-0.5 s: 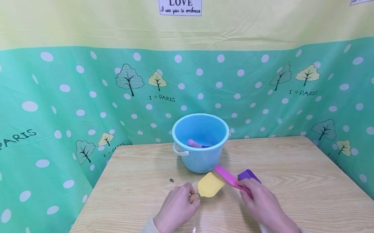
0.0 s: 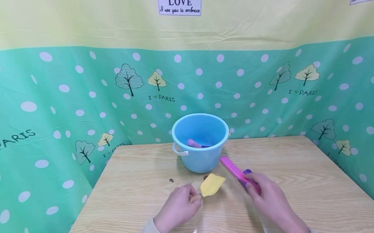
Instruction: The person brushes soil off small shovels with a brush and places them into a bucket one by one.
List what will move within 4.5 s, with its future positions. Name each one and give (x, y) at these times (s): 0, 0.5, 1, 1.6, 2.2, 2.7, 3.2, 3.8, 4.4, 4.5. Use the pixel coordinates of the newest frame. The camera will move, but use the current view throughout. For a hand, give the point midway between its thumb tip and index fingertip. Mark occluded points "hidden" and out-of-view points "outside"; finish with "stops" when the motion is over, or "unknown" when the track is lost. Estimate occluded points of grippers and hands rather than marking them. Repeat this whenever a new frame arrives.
pink brush: (237, 173) (239, 172) (239, 171) (235, 176) (222, 186) (219, 189) (224, 185) (231, 181) (218, 190) (217, 190)
right hand: (245, 183) (247, 182) (248, 182) (242, 186) (229, 198) (226, 202) (230, 197) (236, 191) (225, 202) (225, 202)

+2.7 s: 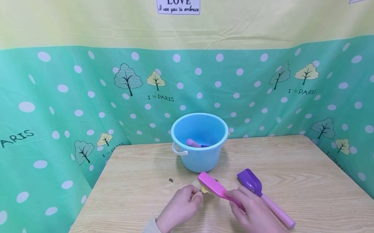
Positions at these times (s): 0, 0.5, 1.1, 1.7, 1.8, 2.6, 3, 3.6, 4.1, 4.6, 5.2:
pink brush: (219, 189) (223, 184) (230, 181) (217, 190) (217, 189) (227, 183) (230, 181) (237, 175) (244, 170) (250, 166) (254, 164)
yellow shovel with wooden handle: (205, 190) (206, 189) (207, 188) (204, 189) (204, 189) (208, 189) (207, 188) (207, 188) (209, 185) (210, 182) (210, 174)
left hand: (199, 199) (200, 200) (200, 200) (198, 199) (199, 199) (200, 200) (202, 197) (201, 196) (199, 197) (198, 195) (198, 188)
right hand: (225, 202) (230, 197) (235, 191) (225, 202) (224, 202) (232, 194) (237, 191) (243, 185) (252, 179) (258, 174) (263, 172)

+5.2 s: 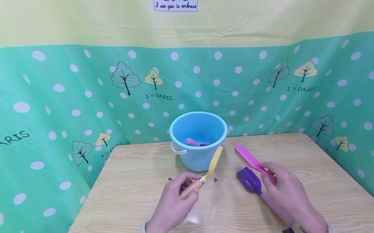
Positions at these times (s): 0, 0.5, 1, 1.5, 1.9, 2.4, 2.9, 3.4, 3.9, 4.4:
yellow shovel with wooden handle: (209, 173) (201, 165) (199, 151) (201, 139) (203, 135) (204, 138) (206, 144) (206, 145) (207, 145) (203, 143)
left hand: (197, 188) (191, 179) (191, 161) (192, 146) (195, 143) (192, 143) (199, 142) (202, 140) (201, 141) (195, 136)

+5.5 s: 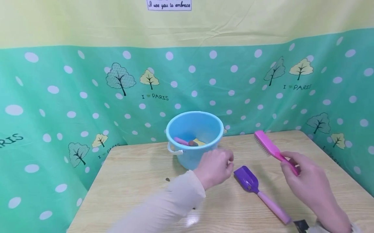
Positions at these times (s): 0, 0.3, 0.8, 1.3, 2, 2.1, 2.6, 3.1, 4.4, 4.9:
pink brush: (273, 150) (280, 147) (289, 145) (291, 145) (288, 146) (287, 146) (287, 146) (285, 146) (272, 151) (251, 162)
purple shovel with pink handle: (258, 193) (258, 193) (258, 193) (258, 193) (252, 194) (250, 194) (245, 195) (239, 195) (218, 195) (212, 191)
left hand: (231, 164) (240, 176) (253, 191) (262, 195) (257, 199) (257, 201) (248, 202) (236, 202) (215, 201) (207, 197)
right hand: (282, 159) (289, 157) (298, 155) (300, 154) (297, 155) (296, 155) (295, 155) (294, 155) (280, 160) (260, 172)

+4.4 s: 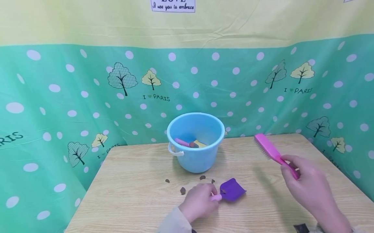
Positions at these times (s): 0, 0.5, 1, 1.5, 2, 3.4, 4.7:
pink brush: (273, 153) (253, 165) (233, 178) (227, 185) (222, 189) (223, 185) (236, 172)
purple shovel with pink handle: (220, 197) (214, 193) (211, 191) (207, 191) (207, 192) (204, 191) (203, 192)
left hand: (215, 203) (208, 198) (204, 198) (200, 198) stops
right hand: (282, 163) (261, 175) (241, 188) (234, 195) (230, 198) (230, 195) (242, 183)

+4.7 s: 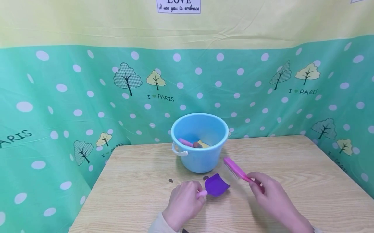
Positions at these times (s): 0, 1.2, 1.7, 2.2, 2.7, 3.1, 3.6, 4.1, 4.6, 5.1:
pink brush: (240, 172) (233, 184) (240, 178) (243, 168) (242, 169) (238, 172) (231, 179) (232, 179) (236, 177) (240, 176)
purple shovel with pink handle: (207, 192) (207, 190) (209, 189) (213, 188) (218, 189) (217, 188) (215, 185) (215, 186) (215, 186) (217, 188)
left hand: (202, 197) (201, 196) (202, 195) (207, 192) (214, 196) (212, 197) (212, 192) (211, 191) (211, 193) (213, 194)
right hand: (246, 184) (239, 194) (247, 187) (253, 179) (251, 181) (248, 184) (241, 191) (240, 190) (244, 189) (247, 187)

